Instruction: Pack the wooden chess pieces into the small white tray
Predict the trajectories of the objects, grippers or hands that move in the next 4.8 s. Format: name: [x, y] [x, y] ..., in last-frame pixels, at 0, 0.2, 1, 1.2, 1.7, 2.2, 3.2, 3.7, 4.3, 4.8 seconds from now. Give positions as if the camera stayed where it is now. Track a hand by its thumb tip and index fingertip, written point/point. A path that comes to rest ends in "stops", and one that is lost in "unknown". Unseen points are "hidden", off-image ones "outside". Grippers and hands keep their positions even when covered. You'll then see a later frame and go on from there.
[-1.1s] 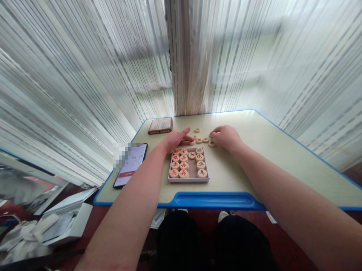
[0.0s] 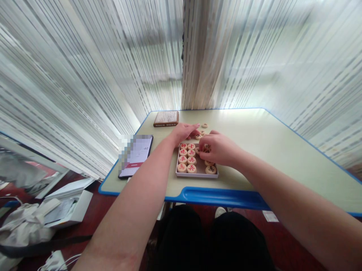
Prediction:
round wooden chess piece with black character: [199, 138] [199, 138] [199, 138] [199, 138] [199, 138] [199, 138] [199, 138] [199, 138] [196, 136] [190, 133]
left hand: [202, 123]/[200, 133] [202, 123]/[200, 133] [204, 124]/[200, 133] [204, 124]/[200, 133] [203, 124]/[201, 134] [200, 127]/[201, 134] [199, 128]/[200, 134] [200, 128]/[200, 134] [201, 131]/[200, 135] [193, 134]/[191, 131]
right hand: [201, 152]/[200, 150] [201, 152]/[200, 151] [201, 152]/[196, 148] [201, 151]/[196, 147] [208, 155]/[203, 157] [212, 161]/[203, 163] [212, 160]/[205, 162] [212, 168]/[207, 171] [206, 150]/[203, 151] [216, 132]/[212, 133]

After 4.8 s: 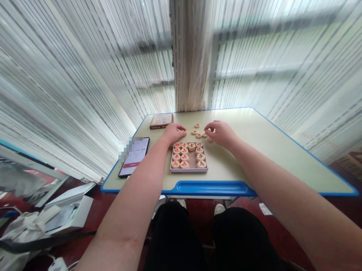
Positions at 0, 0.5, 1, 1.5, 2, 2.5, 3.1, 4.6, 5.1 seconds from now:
round wooden chess piece with black character: [184, 133] [181, 132] [194, 132] [196, 129] [196, 128] [196, 131] [194, 143] [200, 127] [196, 129]
left hand: [187, 133]/[185, 131] [183, 134]/[184, 130] [194, 131]/[194, 123] [197, 130]/[198, 129] [197, 132]/[195, 129] [197, 133]/[196, 132] [181, 109]/[190, 120] [192, 128]/[192, 130] [195, 127]/[194, 131]
right hand: [207, 130]/[204, 131] [206, 132]/[203, 133] [201, 132]/[198, 129] [199, 130]/[198, 129] [200, 129]/[198, 128] [194, 133]/[197, 132] [196, 144]/[195, 144] [200, 130]/[201, 122] [198, 132]/[196, 125]

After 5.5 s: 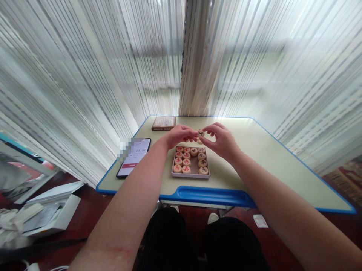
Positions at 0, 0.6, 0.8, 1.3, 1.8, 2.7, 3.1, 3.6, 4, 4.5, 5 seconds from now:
round wooden chess piece with black character: [201, 134] [197, 138] [196, 140] [194, 157] stops
round wooden chess piece with black character: hidden hidden hidden hidden hidden hidden hidden [212, 145] [212, 143] [207, 143] [202, 137]
left hand: [198, 133]/[197, 137] [197, 136]/[195, 139] [197, 137]/[194, 139] [190, 127]/[190, 131] [191, 128]/[191, 132] [192, 129]/[192, 132] [192, 130]/[192, 133] [190, 132]/[190, 134] [190, 132]/[191, 134] [192, 131]/[192, 135] [202, 135]/[199, 136]
right hand: [200, 137]/[202, 133] [201, 142]/[198, 137] [198, 143]/[198, 138] [195, 159]/[195, 154] [198, 158]/[194, 162] [200, 158]/[193, 161] [199, 158]/[193, 161] [211, 138]/[206, 137] [210, 142]/[211, 142] [204, 142]/[209, 144] [200, 139]/[204, 138]

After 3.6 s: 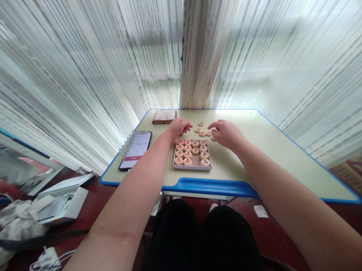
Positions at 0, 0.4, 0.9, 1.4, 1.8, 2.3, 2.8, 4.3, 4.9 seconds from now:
round wooden chess piece with black character: [214, 139] [214, 137] [209, 136] [203, 130] [203, 129] [198, 130] [195, 148] stops
left hand: [191, 125]/[191, 127] [192, 125]/[192, 128] [194, 125]/[194, 128] [203, 128]/[201, 129] [202, 128]/[200, 132] [196, 121]/[194, 128] [192, 115]/[190, 126] [184, 109]/[191, 124] [186, 110]/[191, 124]
right hand: [213, 131]/[208, 130] [212, 135]/[213, 136] [206, 136]/[211, 137] [201, 133]/[206, 131] [203, 133]/[201, 129] [201, 136]/[200, 133] [195, 151]/[195, 148] stops

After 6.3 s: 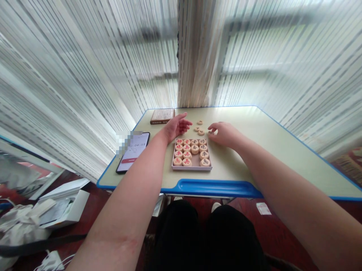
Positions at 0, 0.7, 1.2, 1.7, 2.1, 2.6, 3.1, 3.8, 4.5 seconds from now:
round wooden chess piece with black character: [210, 132] [208, 130] [211, 124] [198, 140] [195, 156] [195, 160] stops
right hand: [210, 134]/[209, 131] [206, 130]/[208, 131] [209, 117]/[206, 127] [196, 144]/[196, 140] [194, 156]/[194, 150] [196, 157]/[194, 160] [197, 157]/[197, 159] [203, 163]/[198, 166] [198, 157]/[199, 164]

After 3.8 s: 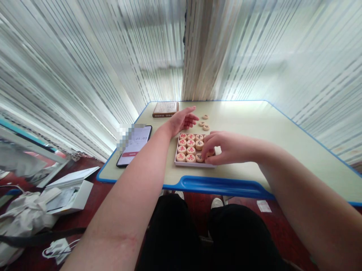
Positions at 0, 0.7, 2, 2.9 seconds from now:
right hand: [209, 159]/[203, 162] [203, 153]/[204, 161] [208, 160]/[200, 164] [203, 157]/[197, 164]

